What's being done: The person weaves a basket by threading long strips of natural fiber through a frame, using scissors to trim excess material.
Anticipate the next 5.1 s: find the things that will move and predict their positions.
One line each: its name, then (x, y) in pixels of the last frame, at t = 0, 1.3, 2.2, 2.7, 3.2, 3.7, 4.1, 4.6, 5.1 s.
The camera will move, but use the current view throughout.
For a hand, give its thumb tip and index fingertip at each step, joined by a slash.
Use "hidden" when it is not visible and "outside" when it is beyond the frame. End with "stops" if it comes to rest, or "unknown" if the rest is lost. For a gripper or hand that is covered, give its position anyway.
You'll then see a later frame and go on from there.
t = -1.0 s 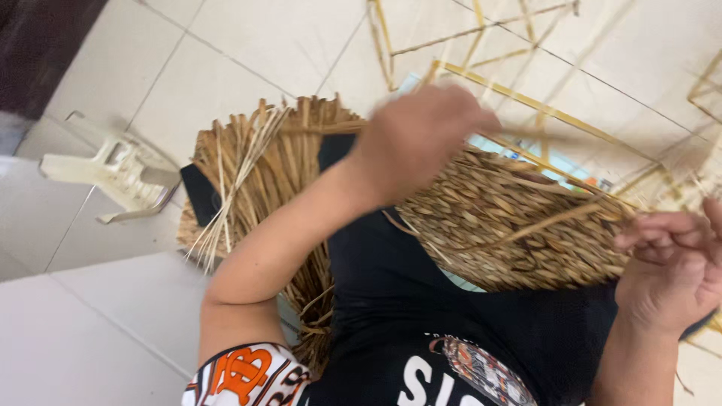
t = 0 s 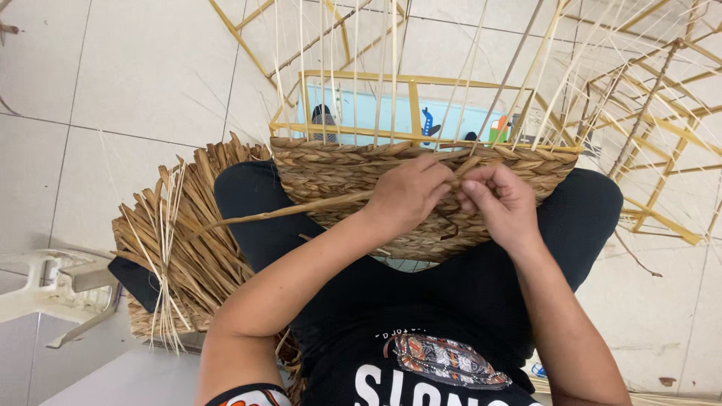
long tan fiber strip: (316, 206) (320, 231) (331, 279) (337, 306) (355, 248) (228, 152) (307, 131) (271, 157) (236, 94)
short dark brown fiber strip: hidden hidden (355, 117) (344, 123) (324, 155) (302, 156) (330, 137) hidden hidden
left hand: (447, 190)/(447, 178) (444, 184)/(442, 172) (439, 155)/(437, 147) (447, 166)/(456, 172) (422, 172)/(413, 160) (404, 153)/(400, 145) (412, 178)/(418, 166) (424, 160)/(433, 160) (426, 147)/(436, 133)
right hand: (469, 183)/(468, 181) (468, 133)/(470, 134) (455, 148)/(459, 143) (447, 151)/(454, 147) (451, 145)/(449, 138) (449, 142)/(457, 138) (437, 153)/(440, 145) (440, 150)/(445, 142) (437, 149)/(439, 143)

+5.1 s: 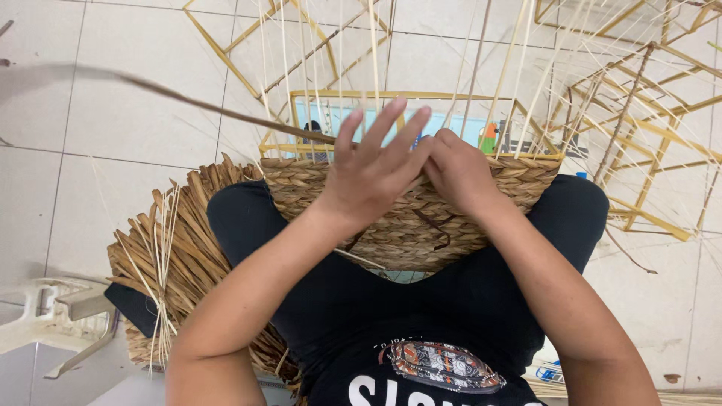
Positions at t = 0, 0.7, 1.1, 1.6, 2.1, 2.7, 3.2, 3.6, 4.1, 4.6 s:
long tan fiber strip: (226, 113) (411, 180) (409, 181) (407, 182) (405, 183) (326, 266) (329, 273) (341, 270) (337, 282) (332, 281)
short dark brown fiber strip: hidden (285, 206) (280, 192) (279, 198) (327, 131) (347, 140) (363, 147) (374, 152) (398, 181) (416, 204)
left hand: (410, 157)/(418, 142) (400, 186)/(389, 177) (394, 160)/(390, 154) (380, 171)/(382, 163) (392, 195)/(389, 186) (406, 164)/(404, 160) (393, 172)/(397, 167) (393, 177)/(402, 181) (391, 181)/(408, 184) (388, 172)/(407, 143)
right hand: (424, 157)/(425, 151) (424, 149)/(423, 146) (424, 150)/(422, 147) (400, 167)/(403, 157) (410, 159)/(411, 154) (415, 184)/(419, 156) (414, 192)/(409, 186) (401, 186)/(403, 174) (405, 196)/(408, 187) (414, 203)/(412, 184)

